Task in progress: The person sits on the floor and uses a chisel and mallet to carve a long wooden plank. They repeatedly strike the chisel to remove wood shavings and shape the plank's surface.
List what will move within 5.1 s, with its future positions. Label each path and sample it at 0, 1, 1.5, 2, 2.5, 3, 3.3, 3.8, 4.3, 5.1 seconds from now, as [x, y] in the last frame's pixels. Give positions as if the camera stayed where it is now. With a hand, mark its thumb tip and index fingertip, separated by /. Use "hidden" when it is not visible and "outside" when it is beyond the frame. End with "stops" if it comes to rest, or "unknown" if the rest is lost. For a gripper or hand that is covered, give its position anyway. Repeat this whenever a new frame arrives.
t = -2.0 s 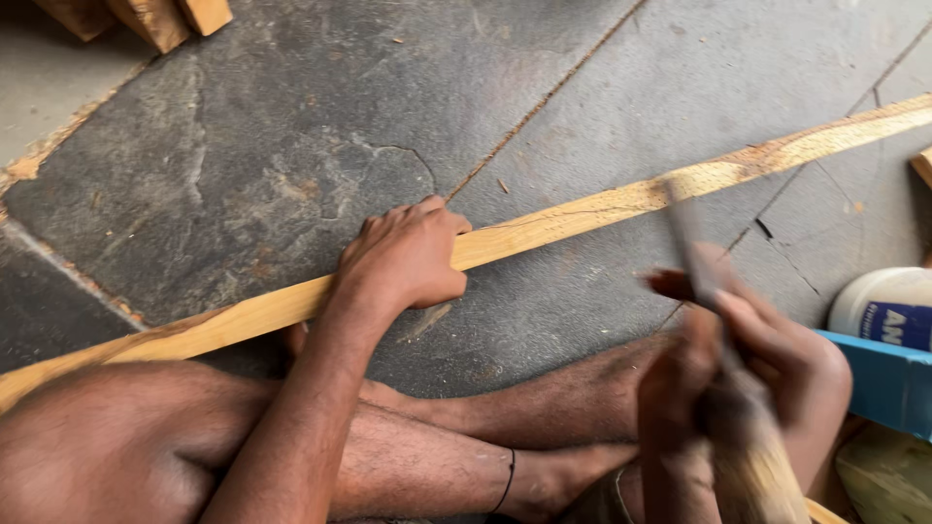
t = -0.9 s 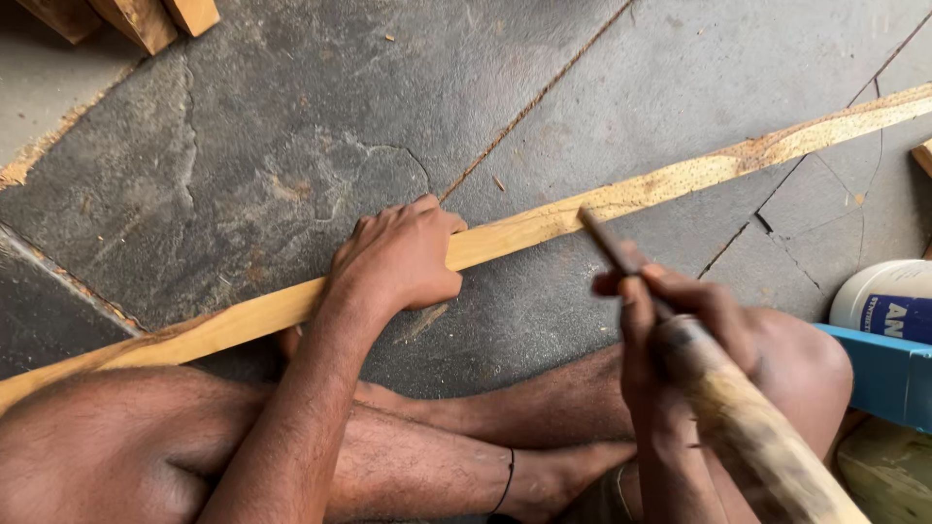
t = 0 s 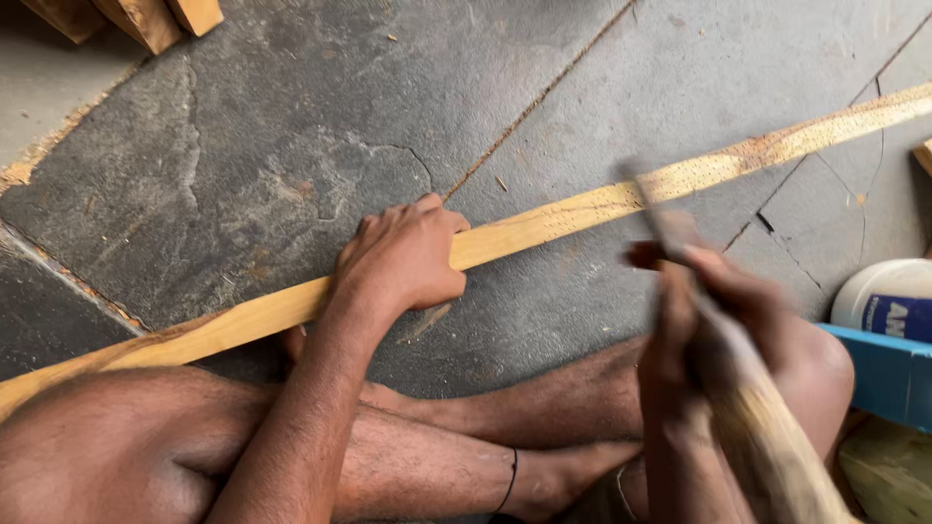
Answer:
wooden-handled chisel: [728, 371] [720, 391] [699, 381] [714, 384] [758, 412] [754, 414] [744, 385] [762, 397] [725, 379] [717, 361]
left hand: [436, 271]/[450, 254] [436, 277]/[463, 245] [434, 275]/[455, 252] [430, 279]/[453, 251] [433, 281]/[460, 247] [432, 277]/[456, 254] [432, 281]/[460, 242] [435, 277]/[459, 246] [437, 279]/[456, 254] [435, 283]/[468, 236]
right hand: [670, 303]/[678, 297] [645, 255]/[663, 251] [626, 265]/[639, 260] [640, 256]/[657, 248] [695, 323]/[705, 317] [702, 335]/[717, 321] [708, 275]/[719, 266] [678, 272]/[689, 268] [654, 288]/[672, 281] [644, 249]/[664, 252]

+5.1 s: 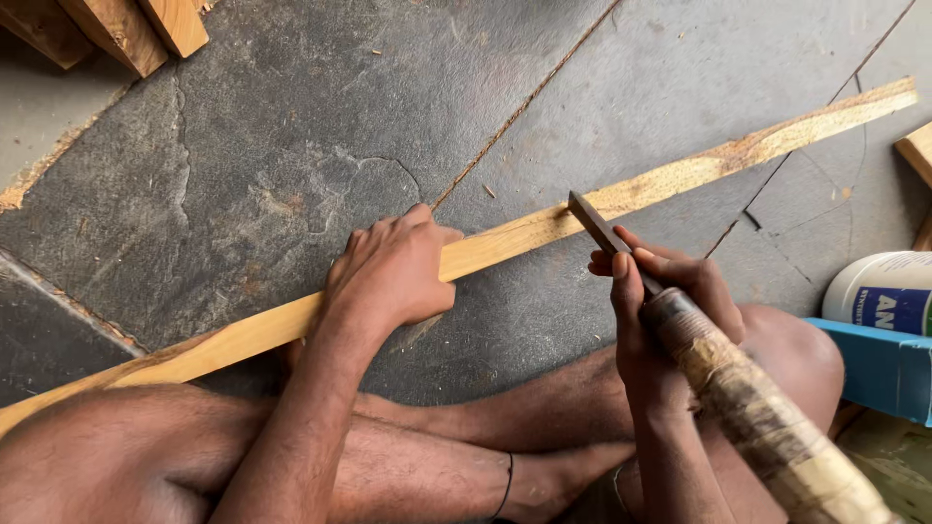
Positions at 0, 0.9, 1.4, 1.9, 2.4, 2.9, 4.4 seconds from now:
long wooden plank: [470, 253] [469, 245] [469, 246] [471, 243] [479, 249] [501, 272] [507, 264]
wooden-handled chisel: [699, 349] [716, 351] [755, 369] [719, 343] [763, 358] [807, 380] [772, 353]
left hand: [425, 283]/[456, 235] [421, 281]/[460, 236] [419, 280]/[459, 233] [417, 280]/[458, 233] [488, 282]/[494, 184] [625, 252]/[628, 225] [595, 137]/[571, 176]
right hand: [624, 241]/[644, 243] [657, 265]/[671, 270] [701, 254]/[706, 266] [642, 239]/[655, 235] [713, 266]/[730, 270] [767, 281]/[772, 281] [732, 267]/[729, 262]

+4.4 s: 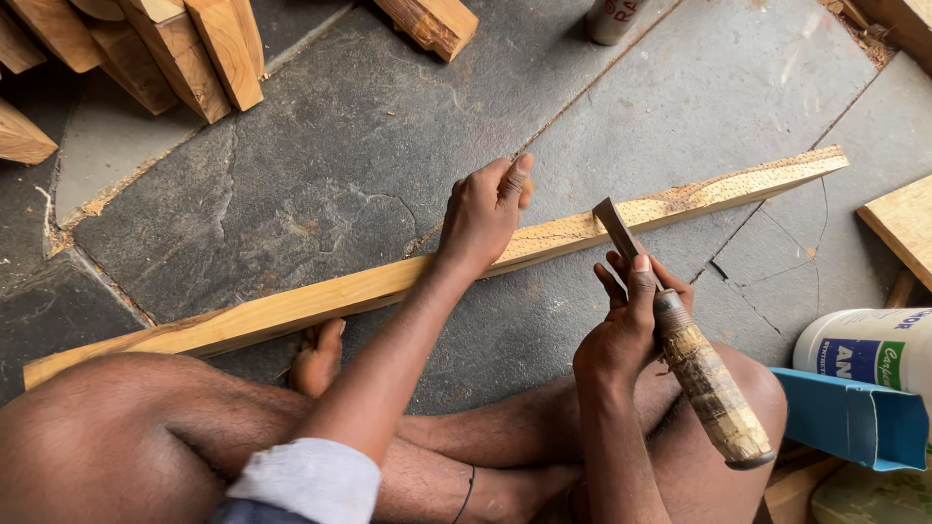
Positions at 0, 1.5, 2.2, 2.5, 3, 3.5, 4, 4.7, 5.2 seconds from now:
wooden-handled chisel: [683, 339] [565, 337] [564, 334] [567, 327] [580, 321] [562, 320] [576, 320] [569, 329] [537, 316]
left hand: [531, 160]/[521, 196] [402, 287]/[445, 244] stops
right hand: [642, 262]/[646, 263] [518, 281]/[538, 273] [518, 283]/[539, 280] [509, 275]/[529, 271] [515, 274]/[536, 268] [512, 259]/[528, 267] [507, 254]/[531, 260] [506, 274]/[522, 262] [484, 244]/[497, 248]

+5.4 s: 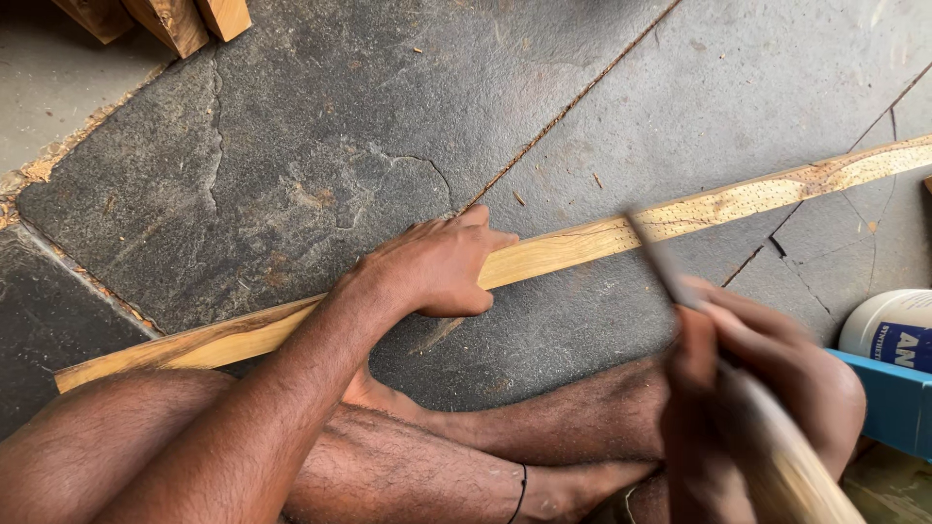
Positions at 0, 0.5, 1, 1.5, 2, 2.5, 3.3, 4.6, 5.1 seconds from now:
wooden-handled chisel: [757, 422] [781, 442] [727, 411] [684, 389] [703, 375] [729, 396] [721, 406] [765, 423] [752, 418]
right hand: [647, 328]/[668, 334] [719, 354]/[736, 367] [641, 302]/[655, 304] [624, 287]/[640, 302] [627, 262]/[640, 269] [668, 330]/[684, 323] [668, 339]/[673, 348] [704, 349]/[715, 346] [688, 329]/[695, 337]

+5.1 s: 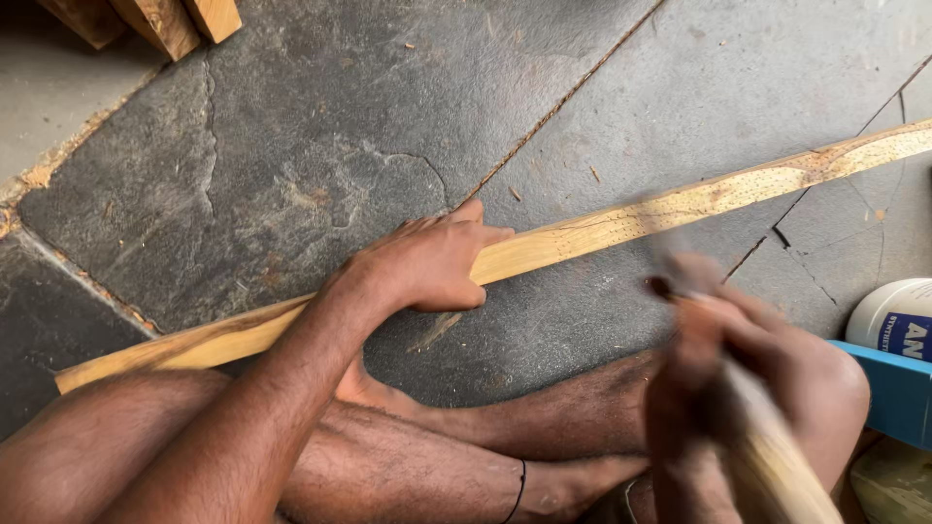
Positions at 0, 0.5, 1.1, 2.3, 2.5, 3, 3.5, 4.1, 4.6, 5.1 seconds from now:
wooden-handled chisel: [748, 415] [710, 385] [763, 424] [771, 444] [708, 406] [734, 398] [782, 430] [703, 383] [722, 389] [749, 392]
right hand: [684, 327]/[692, 334] [620, 238]/[645, 252] [671, 306]/[676, 291] [646, 330]/[656, 339] [636, 288]/[647, 296] [678, 330]/[682, 339] [716, 291]/[731, 279] [635, 274]/[650, 286] [658, 284]/[678, 290] [696, 317]/[704, 321]

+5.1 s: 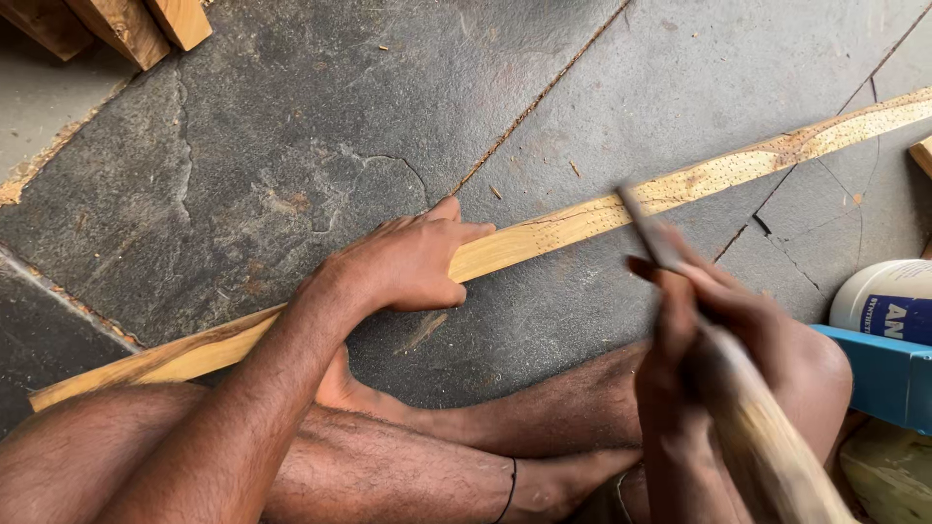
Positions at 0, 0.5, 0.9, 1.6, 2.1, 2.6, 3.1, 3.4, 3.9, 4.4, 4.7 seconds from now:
wooden-handled chisel: [732, 381] [739, 405] [727, 399] [766, 412] [728, 382] [708, 361] [726, 359] [710, 372] [717, 375] [754, 408] [726, 381]
right hand: [679, 308]/[688, 311] [673, 304]/[683, 290] [659, 265]/[665, 256] [705, 296]/[722, 292] [652, 270]/[663, 275] [634, 259]/[648, 264] [652, 284]/[662, 292] [635, 258]/[649, 270] [645, 302]/[661, 304] [689, 288]/[700, 283] [660, 292]/[665, 291]

